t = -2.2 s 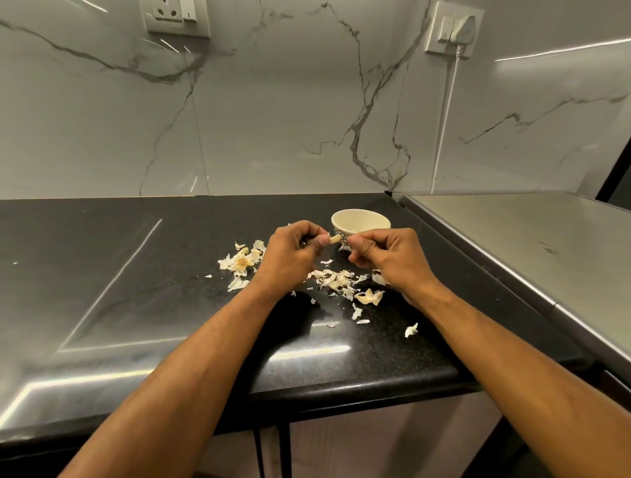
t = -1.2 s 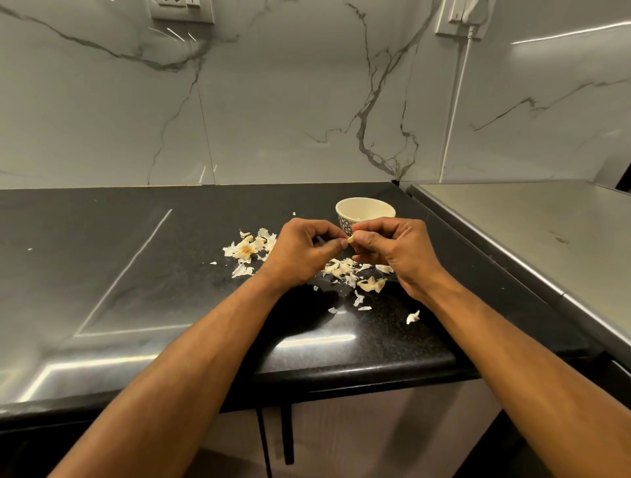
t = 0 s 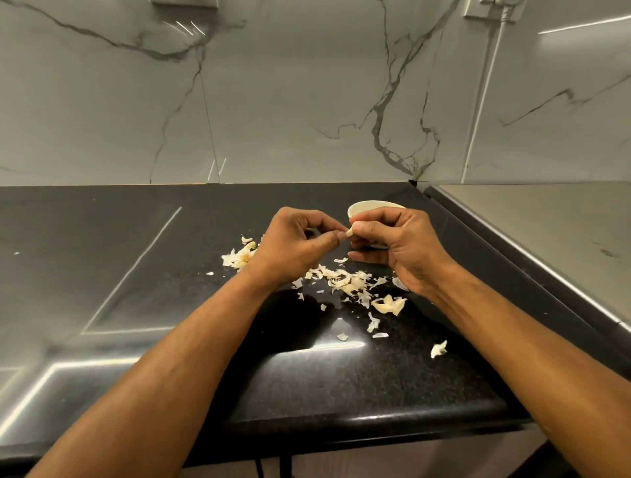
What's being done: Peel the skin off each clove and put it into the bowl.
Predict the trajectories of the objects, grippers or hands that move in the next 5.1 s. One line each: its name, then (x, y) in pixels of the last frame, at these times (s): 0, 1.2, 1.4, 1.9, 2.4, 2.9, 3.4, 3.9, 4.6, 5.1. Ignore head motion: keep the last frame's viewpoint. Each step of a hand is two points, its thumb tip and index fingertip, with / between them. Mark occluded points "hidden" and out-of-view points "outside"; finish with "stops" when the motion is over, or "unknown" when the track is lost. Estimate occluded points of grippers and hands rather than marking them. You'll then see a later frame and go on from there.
small garlic clove: (349, 233) (349, 240) (350, 239) (351, 236) (351, 241) (350, 238) (345, 238) (346, 245) (355, 232) (348, 244)
left hand: (344, 233)/(350, 234) (341, 240)/(342, 247) (342, 240)/(341, 248) (342, 233)/(341, 240) (326, 229)/(328, 233) (346, 236)/(349, 234) (340, 235)/(341, 241) (334, 244)/(336, 250) (322, 240)/(327, 245) (344, 239)/(343, 239)
right hand: (354, 227)/(350, 224) (354, 235)/(349, 230) (353, 234)/(347, 230) (351, 237)/(345, 229) (349, 241)/(351, 237) (349, 241)/(349, 239) (351, 240)/(346, 237) (352, 245)/(345, 242) (361, 235)/(352, 233) (351, 244)/(350, 240)

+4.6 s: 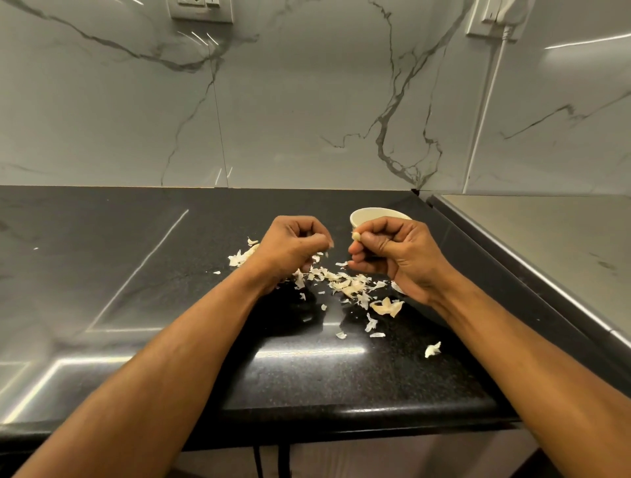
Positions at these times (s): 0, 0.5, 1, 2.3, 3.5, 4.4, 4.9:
small garlic clove: (356, 237) (349, 248) (355, 235) (353, 247) (354, 244) (354, 236) (354, 237)
left hand: (325, 243)/(329, 248) (346, 243)/(345, 243) (351, 242)/(347, 244) (344, 239)/(346, 248) (348, 247)/(348, 252) (348, 251)/(339, 260) (350, 241)/(353, 245)

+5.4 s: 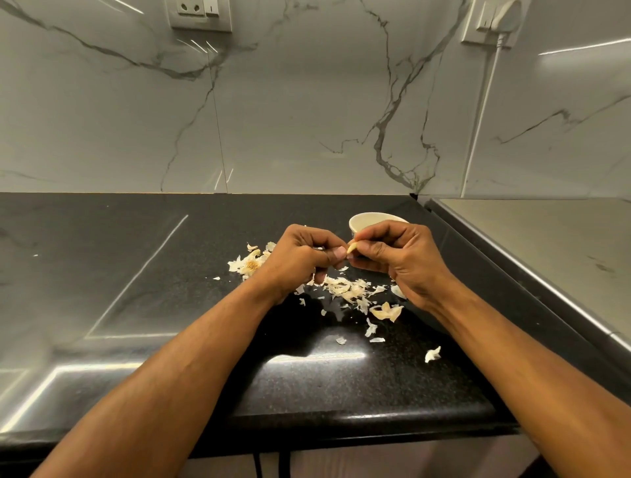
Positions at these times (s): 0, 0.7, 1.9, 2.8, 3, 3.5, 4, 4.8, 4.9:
left hand: (340, 251)/(349, 257) (346, 254)/(343, 254) (347, 248)/(347, 250) (340, 235)/(349, 246) (349, 240)/(352, 245) (344, 239)/(346, 246) (350, 248)/(351, 237) (339, 245)/(345, 252) (339, 246)/(344, 251)
right hand: (359, 245)/(356, 238) (356, 248)/(354, 235) (355, 248)/(352, 246) (358, 242)/(351, 240) (355, 242)/(349, 240) (355, 247)/(346, 240) (356, 247)/(348, 249) (347, 255)/(346, 252) (346, 257)/(344, 252)

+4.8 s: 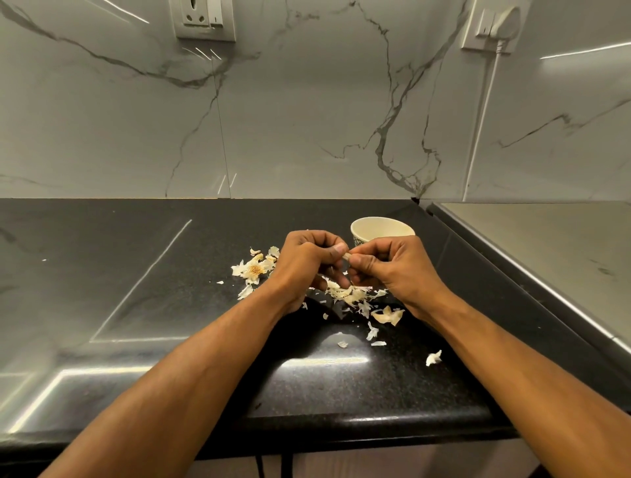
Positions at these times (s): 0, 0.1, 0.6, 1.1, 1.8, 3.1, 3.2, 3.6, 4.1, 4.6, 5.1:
small garlic clove: (347, 256) (345, 258) (349, 253) (349, 250) (352, 245) (353, 249) (358, 248) (384, 218) hidden hidden hidden
left hand: (341, 250)/(346, 256) (340, 251)/(345, 256) (350, 252)/(351, 255) (348, 253)/(349, 257) (338, 253)/(339, 259) (341, 247)/(348, 248) (340, 249)/(347, 250) (349, 249)/(353, 248) (354, 239)/(357, 234) (360, 261)/(364, 259) (363, 265)/(368, 264)
right hand: (348, 260)/(347, 257) (348, 261)/(345, 257) (351, 257)/(353, 253) (352, 260)/(351, 253) (356, 252)/(351, 252) (360, 246)/(353, 246) (365, 243)/(361, 241) (386, 216)/(384, 207) (393, 223)/(384, 217) (408, 267)/(398, 270) (390, 283)/(392, 281)

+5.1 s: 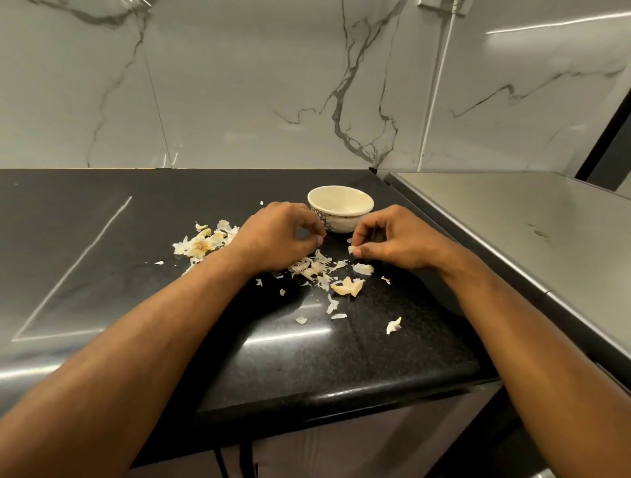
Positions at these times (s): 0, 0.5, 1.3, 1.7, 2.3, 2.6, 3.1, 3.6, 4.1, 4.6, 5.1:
pale garlic clove: (352, 250) (341, 232) (341, 208) (338, 214) (332, 219) (332, 217) (349, 198) (335, 215) (330, 221) (335, 211) (343, 204)
left hand: (321, 236)/(327, 234) (335, 230)/(335, 232) (334, 213)/(337, 217) (333, 211)/(337, 216) (326, 222)/(329, 221) (325, 219)/(329, 218) (322, 239)/(325, 245) (325, 216)/(326, 221) (324, 216)/(325, 222) (327, 210)/(330, 214) (320, 214)/(323, 222)
right hand: (350, 254)/(352, 251) (343, 235)/(341, 229) (342, 217)/(338, 210) (338, 220)/(336, 213) (334, 228)/(335, 219) (334, 227)/(336, 217) (355, 203)/(352, 197) (343, 218)/(338, 212) (334, 225)/(333, 219) (341, 216)/(337, 212) (348, 209)/(344, 205)

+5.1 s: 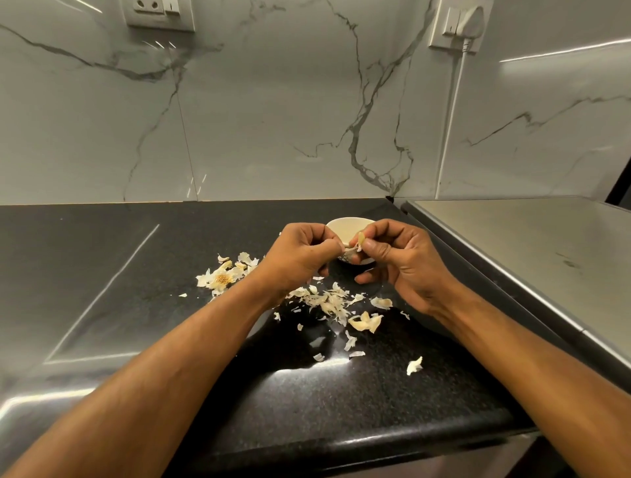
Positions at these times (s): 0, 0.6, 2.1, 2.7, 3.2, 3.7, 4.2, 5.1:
pale garlic clove: (360, 239) (348, 257) (350, 256) (354, 247) (354, 245) (351, 252) (347, 253) (352, 254)
left hand: (337, 248)/(340, 256) (336, 257)/(344, 260) (341, 248)/(344, 257) (346, 247)/(348, 256) (350, 249)/(350, 258) (331, 260)/(336, 255) (339, 255)/(342, 259) (352, 265)/(351, 261)
right hand: (365, 244)/(361, 240) (351, 259)/(349, 256) (358, 259)/(349, 253) (359, 248)/(347, 242) (357, 245)/(351, 242) (356, 252)/(351, 250) (351, 258)/(348, 251) (353, 253)/(353, 259)

